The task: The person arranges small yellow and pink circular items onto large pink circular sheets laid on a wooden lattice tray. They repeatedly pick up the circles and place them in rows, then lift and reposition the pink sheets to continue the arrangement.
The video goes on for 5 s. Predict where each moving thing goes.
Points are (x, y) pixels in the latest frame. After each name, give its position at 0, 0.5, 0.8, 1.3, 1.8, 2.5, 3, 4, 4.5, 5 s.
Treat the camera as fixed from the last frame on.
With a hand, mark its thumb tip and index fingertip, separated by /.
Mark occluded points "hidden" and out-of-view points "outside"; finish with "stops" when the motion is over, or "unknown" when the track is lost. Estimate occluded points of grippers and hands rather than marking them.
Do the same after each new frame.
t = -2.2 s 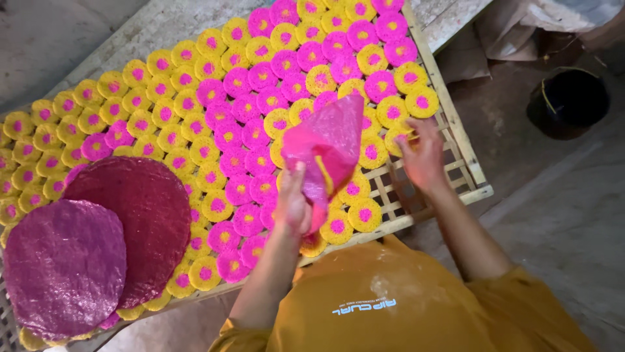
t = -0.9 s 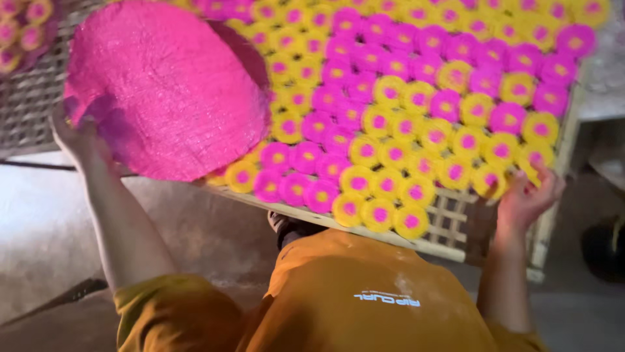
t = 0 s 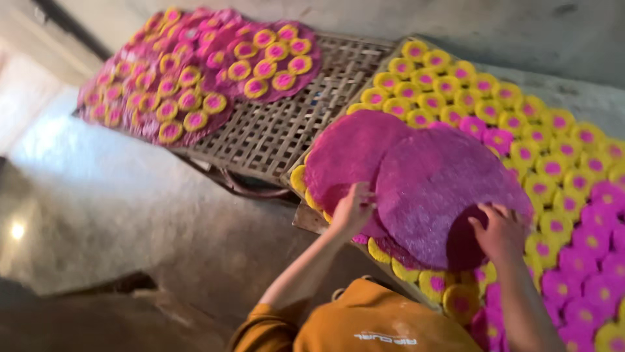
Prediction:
bright pink round sheet: (352, 161) outside stops
magenta round sheet: (269, 61) (269, 61) (269, 61) (288, 97) (278, 110) (559, 279) (548, 266) stops
yellow cracker with pink center: (245, 50) (245, 50) (245, 50) (274, 73) (358, 112) (586, 215) (576, 222) stops
yellow cracker with pink center: (265, 38) (265, 38) (265, 38) (301, 72) (385, 118) (623, 250) (612, 254) stops
yellow cracker with pink center: (287, 32) (287, 32) (287, 32) (310, 71) (396, 131) outside outside outside outside outside
yellow cracker with pink center: (300, 46) (300, 46) (300, 46) (317, 93) (398, 158) outside (614, 347) outside outside outside
yellow cracker with pink center: (276, 51) (276, 51) (276, 51) (296, 90) (375, 146) (592, 297) (598, 289) stops
yellow cracker with pink center: (265, 68) (265, 68) (265, 68) (276, 105) (350, 155) (535, 278) (529, 256) stops
yellow cracker with pink center: (300, 65) (300, 65) (300, 65) (309, 111) (384, 176) outside (559, 325) (559, 325) (559, 325) (588, 342)
yellow cracker with pink center: (283, 80) (283, 80) (283, 80) (286, 123) (353, 182) (524, 330) (519, 297) stops
left hand: (371, 202)/(365, 182) (243, 187)/(239, 178) (216, 151)/(216, 144) (251, 81)/(246, 69) (255, 56)/(258, 59) (558, 185)/(561, 170) (590, 310)/(606, 302) outside outside (601, 345)/(609, 333)
right hand: (467, 214)/(476, 198) (324, 109)/(329, 101) (323, 89)/(328, 87) (316, 125)/(324, 118) (322, 122)/(330, 114) outside (584, 345)/(603, 350) outside outside outside

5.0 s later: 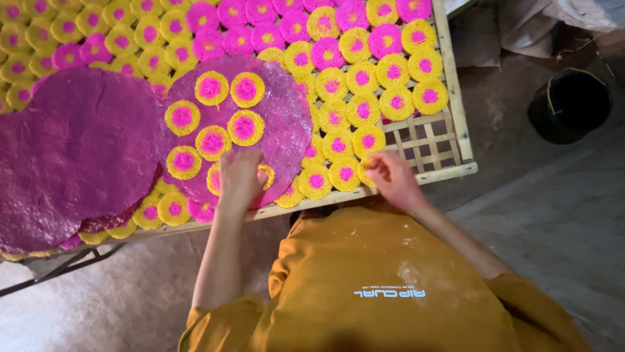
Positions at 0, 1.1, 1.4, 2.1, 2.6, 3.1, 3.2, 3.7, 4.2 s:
yellow cracker with pink center: (211, 88) (211, 88) (211, 88) (211, 88) (220, 91) (257, 86) (312, 112) (430, 158) (440, 145)
yellow cracker with pink center: (247, 89) (282, 99) (398, 170) (413, 165) stops
yellow cracker with pink center: (369, 172) (384, 170) stops
yellow cracker with pink center: (245, 127) (245, 127) (245, 127) (351, 167) (433, 129) (439, 119) stops
yellow cracker with pink center: (262, 177) (406, 136) stops
yellow cracker with pink center: (219, 179) (219, 179) (219, 179) (219, 179) (219, 179) (219, 179) (219, 179) (217, 180) (241, 178)
left hand: (265, 172)/(263, 160) (290, 97)/(279, 93) (339, 150)/(333, 127) (348, 164)/(344, 147) (231, 98)/(203, 82) (265, 103)/(257, 99) (317, 128)/(310, 121) (253, 153)/(243, 128) (246, 161)/(220, 146)
right hand: (367, 174)/(369, 160) (402, 134)/(408, 120) (402, 162)/(396, 149) (386, 157)/(370, 157) (431, 132)/(443, 114) (387, 139)/(389, 126) (383, 135)/(372, 129) (431, 159)/(437, 143) (429, 149)/(440, 130)

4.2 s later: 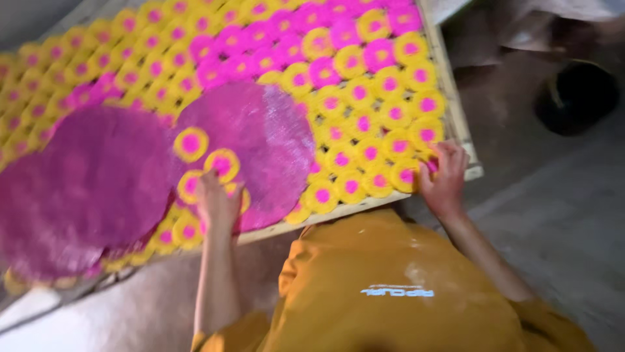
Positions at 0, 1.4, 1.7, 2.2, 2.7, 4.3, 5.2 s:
bright pink round sheet: (34, 215) (34, 215) (34, 215) (34, 215) (34, 215) (34, 215) (55, 227)
purple round sheet: (107, 176) (107, 176) (107, 176) (107, 176) (107, 176) (107, 176) (69, 217)
magenta round sheet: (242, 156) (242, 156) (242, 156) (242, 156) (242, 156) outside outside
yellow cracker with pink center: (430, 164) (427, 181) (427, 181) (427, 181) (427, 181) hidden hidden
yellow cracker with pink center: (222, 165) (221, 214) (298, 194) (444, 143) (428, 143) hidden hidden
yellow cracker with pink center: (239, 198) (444, 172) (438, 171) (438, 171) (438, 171) hidden hidden
left hand: (241, 184)/(215, 171) (220, 211)/(209, 203) (303, 203)/(294, 187) (403, 174)/(414, 154) (320, 170)/(316, 150) outside (13, 246)/(9, 242)
right hand: (421, 167)/(430, 148) (453, 176)/(464, 160) (392, 182)/(376, 182) (445, 141)/(450, 124) (419, 139)/(426, 117) (211, 155)/(207, 147) (11, 286)/(7, 265)

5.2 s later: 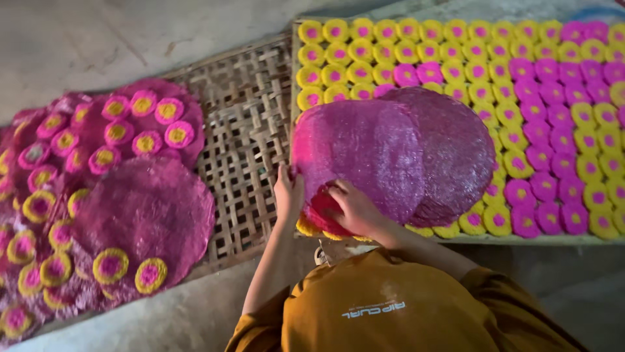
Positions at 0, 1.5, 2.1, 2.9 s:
bright pink round sheet: (347, 166) (225, 160) (204, 155) (204, 155)
purple round sheet: (363, 161) (212, 148) (193, 150) (193, 150)
dark red round sheet: (444, 156) (222, 161) (201, 158) hidden
wooden lattice tray of crackers: (498, 132) (498, 132) (480, 150) (494, 159)
left hand: (300, 171)/(290, 167) (196, 137)/(166, 111) (230, 210)/(202, 210) (530, 292)/(554, 283)
right hand: (327, 207)/(329, 185) (289, 134)/(270, 137) (523, 236)/(521, 226) (587, 283)/(559, 248)

